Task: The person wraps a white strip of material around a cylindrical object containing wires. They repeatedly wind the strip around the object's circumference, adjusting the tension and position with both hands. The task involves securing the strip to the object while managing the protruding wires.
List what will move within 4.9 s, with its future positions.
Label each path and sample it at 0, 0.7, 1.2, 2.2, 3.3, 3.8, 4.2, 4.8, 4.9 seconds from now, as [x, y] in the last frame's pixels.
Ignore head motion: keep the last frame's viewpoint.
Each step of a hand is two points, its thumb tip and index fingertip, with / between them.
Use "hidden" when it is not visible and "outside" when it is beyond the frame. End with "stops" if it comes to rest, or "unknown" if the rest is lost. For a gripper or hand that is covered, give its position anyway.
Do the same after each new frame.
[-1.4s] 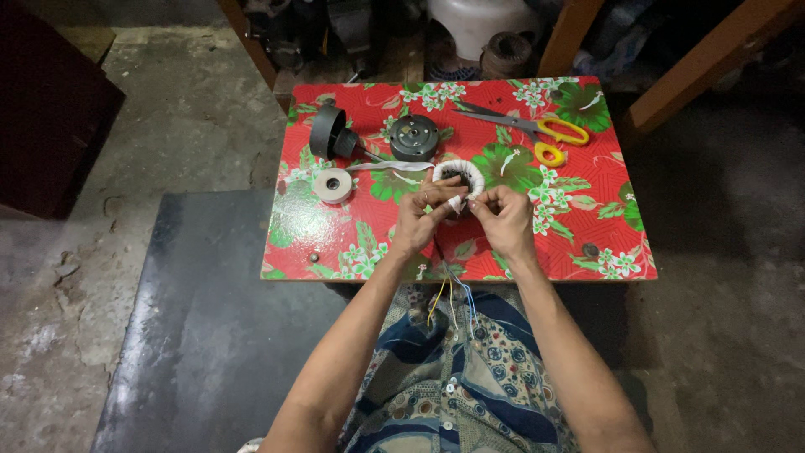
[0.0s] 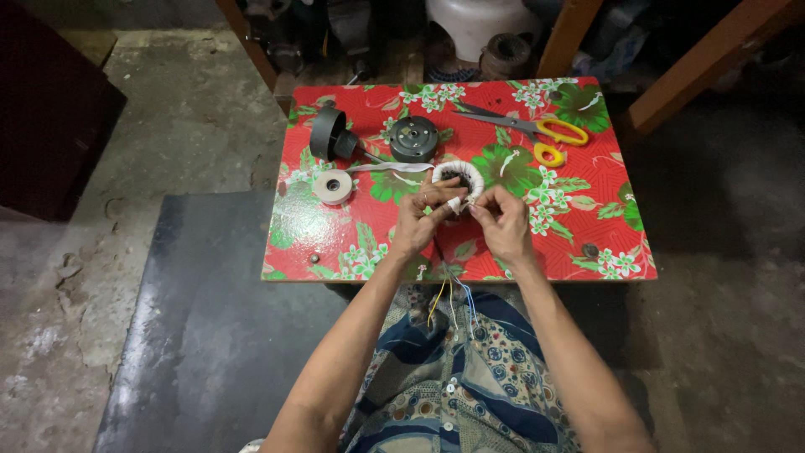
right hand: [473, 208]/[479, 210] [467, 205]/[472, 203] [475, 205]/[473, 196] [475, 205]/[480, 201] [474, 202]/[479, 203] [472, 198]/[477, 203] [472, 199]/[477, 204] [484, 196]/[483, 201] [479, 197]/[479, 203]

